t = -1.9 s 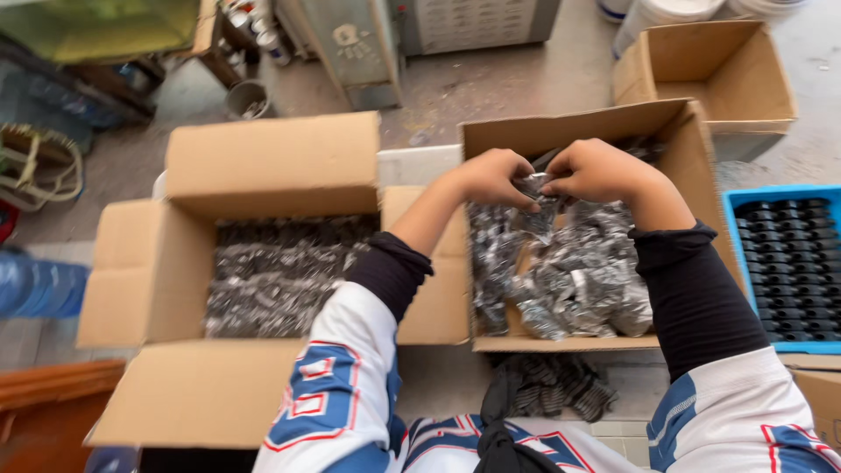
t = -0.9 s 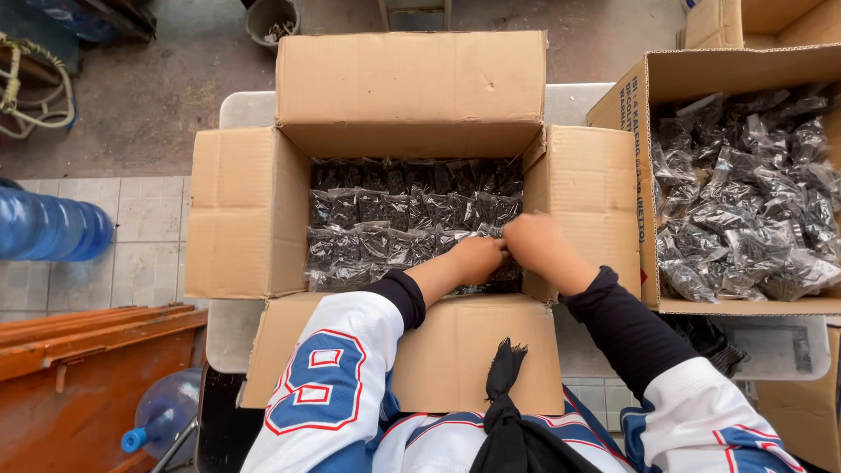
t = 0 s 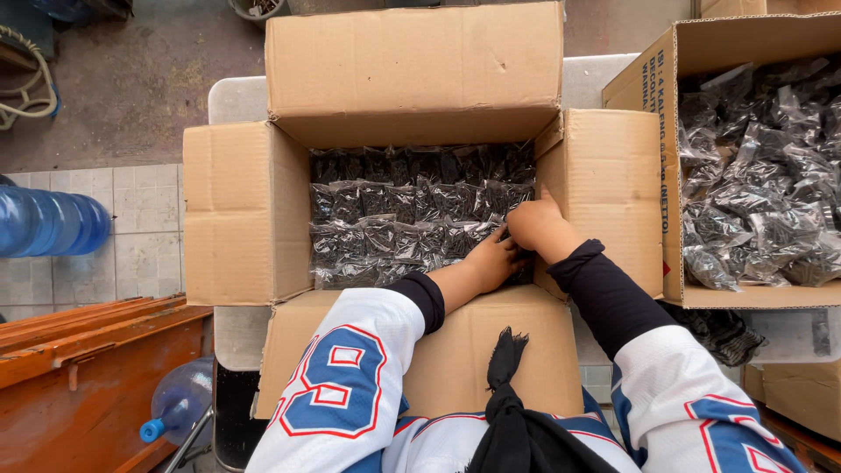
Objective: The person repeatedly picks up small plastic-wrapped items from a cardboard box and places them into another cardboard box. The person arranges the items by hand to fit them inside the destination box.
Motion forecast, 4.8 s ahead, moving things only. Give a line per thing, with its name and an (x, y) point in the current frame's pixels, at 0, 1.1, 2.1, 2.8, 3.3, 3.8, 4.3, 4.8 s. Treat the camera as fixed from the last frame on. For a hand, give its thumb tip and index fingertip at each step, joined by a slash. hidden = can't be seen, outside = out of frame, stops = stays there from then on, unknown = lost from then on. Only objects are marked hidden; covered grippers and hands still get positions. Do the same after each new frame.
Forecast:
small plastic-wrapped black item: hidden hidden hidden (803, 219) (815, 208) (568, 201) (492, 268) (500, 261)
left hand: (510, 280)/(531, 267) (504, 269)/(521, 245) (803, 261)/(822, 225) (817, 246)/(827, 199) (821, 226)/(837, 194) (590, 246)/(572, 212) (488, 297)/(486, 284) (488, 280)/(503, 267)
right hand: (517, 234)/(521, 237) (520, 230)/(511, 221) outside/(799, 222) (814, 223)/(810, 229) (818, 199)/(819, 208) (578, 206)/(567, 194) (510, 265)/(505, 271) (516, 268)/(521, 271)

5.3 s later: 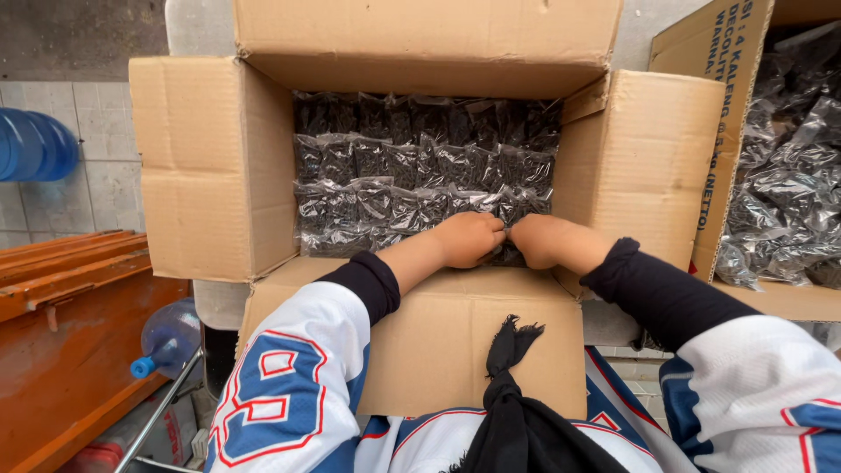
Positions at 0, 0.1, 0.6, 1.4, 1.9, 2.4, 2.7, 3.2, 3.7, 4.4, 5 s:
small plastic-wrapped black item: hidden hidden hidden hidden hidden (782, 170) (758, 184) outside (805, 188) (322, 145) (299, 145)
left hand: (497, 259)/(502, 245) (502, 258)/(502, 239) (493, 243)/(507, 236) (502, 262)/(521, 260) (728, 237)/(726, 216) (761, 204)/(805, 167) (774, 216)/(792, 176) outside (821, 214)/(816, 185) (326, 156)/(330, 145) (308, 147)/(295, 119)
right hand: (527, 254)/(534, 262) (532, 246)/(537, 254) (531, 265)/(532, 271) (532, 271)/(530, 269) (767, 237)/(747, 221) (770, 188)/(766, 179) (761, 180)/(755, 169) outside (813, 218)/(813, 174) (331, 147)/(311, 139) (305, 169)/(276, 132)

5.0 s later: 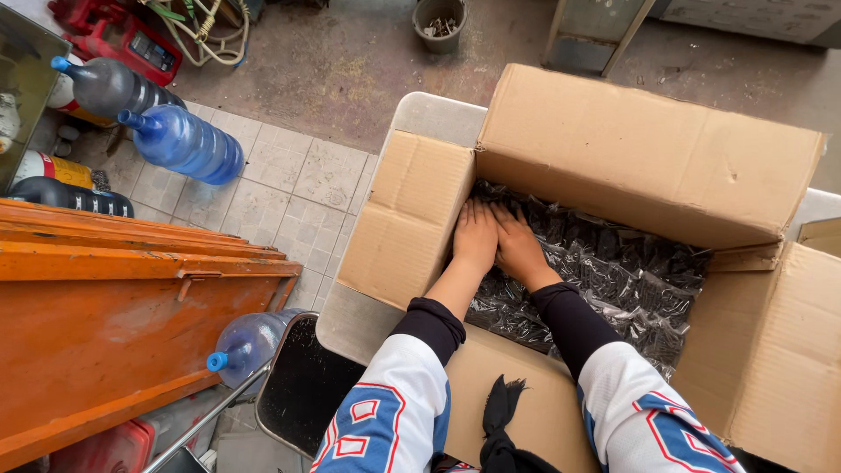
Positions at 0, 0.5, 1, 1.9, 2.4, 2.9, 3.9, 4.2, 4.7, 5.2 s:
small plastic-wrapped black item: hidden hidden hidden outside outside outside outside (688, 297) (528, 240) (492, 229)
left hand: (491, 221)/(489, 199) (484, 242)/(494, 202) (627, 286)/(625, 234) outside outside outside outside (720, 366)/(699, 303) (543, 264)/(542, 238) (481, 266)/(503, 209)
right hand: (485, 237)/(477, 204) (495, 253)/(484, 218) (639, 291)/(625, 241) outside outside outside outside (676, 321)/(675, 283) (527, 251)/(526, 237) (493, 259)/(484, 223)

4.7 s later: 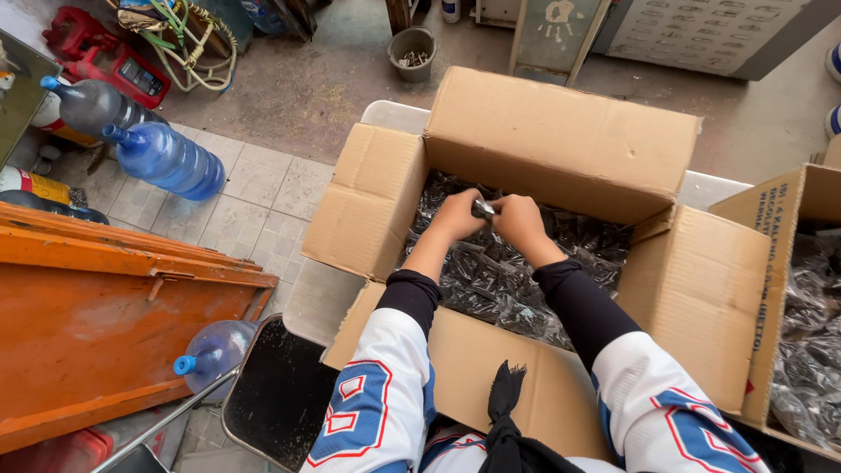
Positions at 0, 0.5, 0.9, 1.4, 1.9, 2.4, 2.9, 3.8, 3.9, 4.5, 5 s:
small plastic-wrapped black item: (484, 209) (456, 208) (462, 194) (465, 194) (461, 203) (461, 202) hidden hidden hidden hidden hidden
small plastic-wrapped black item: hidden hidden hidden hidden hidden hidden hidden (831, 313) (820, 311) outside outside
left hand: (496, 227)/(495, 206) (447, 241)/(465, 189) (460, 243)/(466, 189) (461, 221)/(465, 177) (462, 230)/(466, 188) (453, 229)/(464, 191) (506, 242)/(514, 202) (825, 332)/(814, 294) (821, 321)/(809, 293) (830, 332)/outside outside
right hand: (483, 220)/(483, 209) (457, 234)/(448, 202) (461, 184)/(474, 184) (470, 198)/(479, 179) (468, 229)/(458, 198) (462, 237)/(462, 195) (519, 242)/(514, 208) (819, 322)/(796, 295) (808, 320)/(787, 288) (813, 339)/(820, 320) outside

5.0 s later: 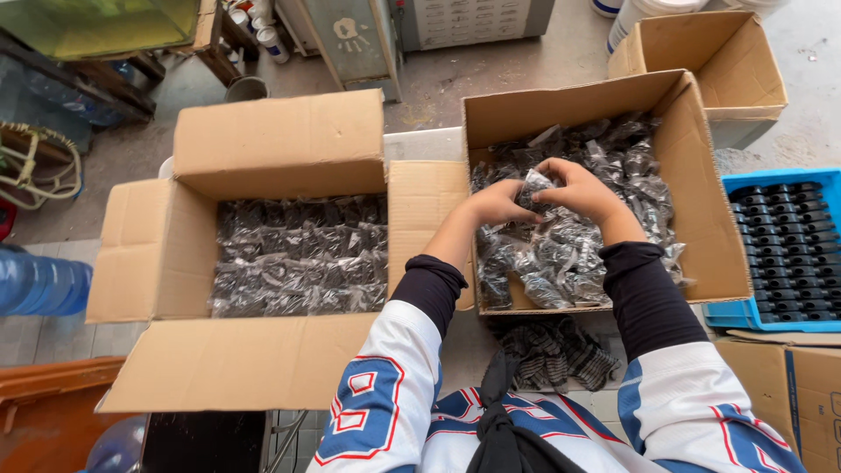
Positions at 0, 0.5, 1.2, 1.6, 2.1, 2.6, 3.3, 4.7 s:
small plastic-wrapped black item: (534, 192) (360, 225) (205, 309) (229, 309) (233, 309) (244, 306) hidden hidden
small plastic-wrapped black item: hidden hidden hidden hidden hidden hidden (520, 215) (512, 177)
left hand: (551, 227)/(544, 210) (360, 268)/(363, 242) (211, 315)/(215, 310) (222, 321)/(237, 317) (232, 322)/(248, 311) (235, 318)/(259, 310) (514, 232)/(516, 196) (536, 195)/(516, 168)
right hand: (532, 205)/(529, 182) (359, 223)/(361, 209) (199, 310)/(178, 303) (248, 317)/(213, 323) (258, 312)/(222, 317) (261, 313)/(233, 313) (521, 223)/(509, 208) (509, 190)/(518, 154)

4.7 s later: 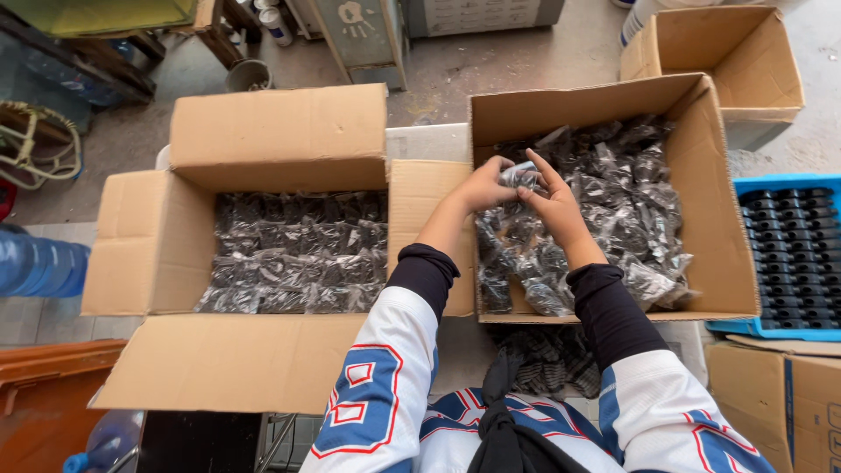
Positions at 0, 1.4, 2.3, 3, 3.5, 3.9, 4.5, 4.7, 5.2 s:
small plastic-wrapped black item: (522, 177) (257, 219) (281, 211) hidden hidden hidden hidden hidden hidden
small plastic-wrapped black item: hidden hidden hidden hidden (616, 192) (597, 193) (569, 180) (505, 182) (290, 267)
left hand: (546, 198)/(526, 169) (264, 235)/(259, 201) (284, 232)/(281, 193) (551, 230)/(560, 181) (609, 206)/(625, 180) (593, 209)/(584, 198) (585, 218)/(582, 183) (515, 217)/(518, 188) (286, 298)/(290, 277)
right hand: (518, 191)/(528, 154) (260, 235)/(243, 199) (286, 229)/(275, 198) (555, 220)/(549, 183) (616, 205)/(617, 194) (600, 209)/(611, 195) (566, 193)/(570, 173) (514, 192)/(511, 173) (307, 283)/(300, 265)

